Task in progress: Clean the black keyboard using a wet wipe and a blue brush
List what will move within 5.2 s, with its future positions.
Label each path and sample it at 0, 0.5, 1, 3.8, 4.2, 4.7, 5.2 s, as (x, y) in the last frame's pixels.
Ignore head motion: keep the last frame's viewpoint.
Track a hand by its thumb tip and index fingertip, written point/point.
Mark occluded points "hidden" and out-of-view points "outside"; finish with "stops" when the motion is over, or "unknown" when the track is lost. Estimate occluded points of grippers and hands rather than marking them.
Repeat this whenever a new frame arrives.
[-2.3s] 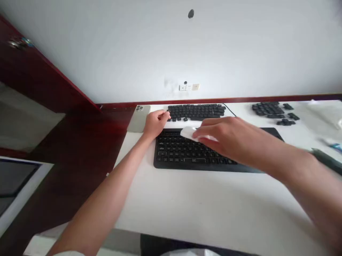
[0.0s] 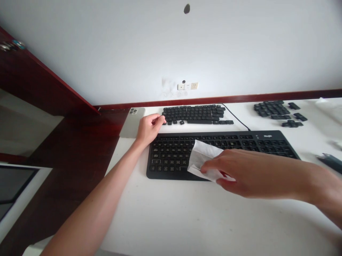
white wet wipe: (204, 159) (207, 162) (208, 161) hidden (212, 169) (215, 169) (217, 170)
left hand: (165, 117)/(165, 124) (165, 117)/(166, 124) (165, 117)/(166, 124) (164, 117)/(166, 124) (164, 117)/(165, 124) (173, 125)/(171, 129) (200, 166)/(203, 158)

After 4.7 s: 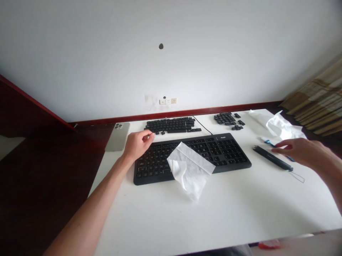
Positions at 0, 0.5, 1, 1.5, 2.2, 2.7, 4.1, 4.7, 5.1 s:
white wet wipe: (190, 168) (192, 168) (193, 170) (191, 167) (198, 158) (199, 161) (193, 163) stops
blue brush with white bristles: (278, 149) (257, 142) (194, 150) (203, 158) (213, 150) (213, 144) (199, 159) (203, 162) (201, 160)
left hand: (155, 135)/(154, 139) (178, 166)/(181, 160) (177, 166)/(181, 170) (179, 166)/(184, 169) (169, 157)/(175, 159) (179, 173)/(190, 171) (180, 171)/(186, 174) (183, 158)/(182, 148) (187, 168)/(189, 146)
right hand: (270, 149)/(280, 149) (252, 138)/(256, 141) (197, 152)/(200, 156) (198, 164)/(200, 166) (207, 156)/(215, 159) (210, 140)/(202, 150) (195, 163)/(192, 171) (196, 165)/(189, 169) (195, 166)/(193, 173)

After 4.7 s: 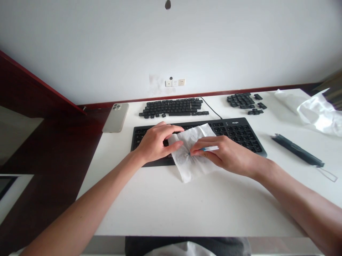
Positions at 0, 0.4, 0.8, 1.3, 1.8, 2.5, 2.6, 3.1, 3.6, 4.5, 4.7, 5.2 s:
blue brush with white bristles: (205, 149) (203, 145) (202, 147) (202, 147) (204, 145) (201, 154) (199, 156) (195, 154) (195, 155) (198, 148) (194, 148) (196, 151)
left hand: (182, 143)/(183, 133) (186, 154)/(191, 130) (180, 175)/(188, 133) (174, 169)/(180, 129) stops
right hand: (197, 151)/(189, 155) (195, 152)/(192, 160) (194, 152)/(194, 161) (194, 152)/(193, 160) (197, 152)/(191, 153) (197, 157)/(189, 158) (198, 157)/(187, 159) (196, 155)/(188, 161) (193, 155)/(189, 161) (195, 151)/(187, 155) stops

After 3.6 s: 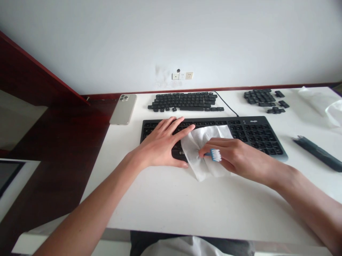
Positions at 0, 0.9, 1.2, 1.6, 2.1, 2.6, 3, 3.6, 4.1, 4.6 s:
blue brush with white bristles: (211, 154) (215, 147) (210, 146) (212, 150) (219, 137) (216, 141) (213, 141) (207, 142) (210, 139) (205, 142)
right hand: (209, 154)/(203, 161) (211, 150)/(202, 154) (209, 150)/(201, 155) (209, 152)/(199, 156) (207, 144)/(209, 151) (206, 147)/(209, 152) (205, 148)/(208, 151) (203, 148)/(205, 153) (203, 146)/(203, 151) (203, 148)/(201, 153)

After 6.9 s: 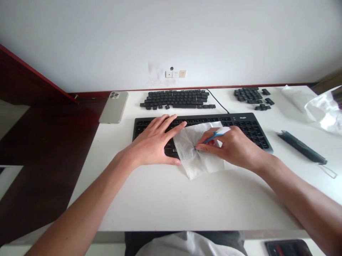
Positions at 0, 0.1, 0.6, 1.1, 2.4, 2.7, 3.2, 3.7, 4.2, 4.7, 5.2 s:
white wet wipe: (198, 149) (198, 149) (199, 150) (199, 150) (198, 151) (199, 152) (200, 152) (218, 149) (242, 146) stops
blue brush with white bristles: (212, 137) (212, 139) (213, 140) (213, 139) (215, 149) (217, 148) (221, 152) (240, 137) (265, 119) (245, 129) (263, 112)
right hand: (198, 146)/(200, 147) (198, 146)/(200, 148) (199, 145)/(198, 148) (199, 146)/(201, 148) (197, 147)/(211, 154) (198, 146)/(214, 153) (204, 162)/(195, 155) unknown

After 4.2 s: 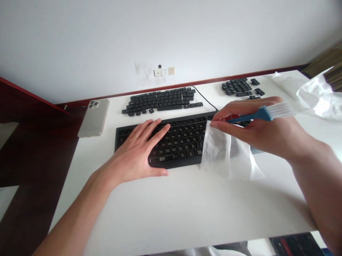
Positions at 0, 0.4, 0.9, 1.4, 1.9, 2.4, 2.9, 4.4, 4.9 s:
white wet wipe: (228, 151) (228, 152) (227, 150) (228, 156) (202, 155) (177, 151) (177, 151) (178, 139) (136, 150)
blue brush with white bristles: (251, 117) (233, 129) (249, 109) (225, 129) (204, 128) (218, 138) (265, 180) stops
left hand: (167, 172)/(170, 126) (167, 172)/(170, 126) (166, 172)/(169, 125) (120, 113)/(132, 112) (117, 112)/(134, 114) (114, 110)/(132, 112) (112, 109)/(132, 111) (99, 107)/(121, 100) (90, 104)/(119, 99)
right hand: (212, 124)/(215, 126) (211, 138)/(203, 136) (224, 111)/(215, 122) (211, 139)/(217, 137) (181, 140)/(189, 140) (198, 145)/(191, 125) unknown

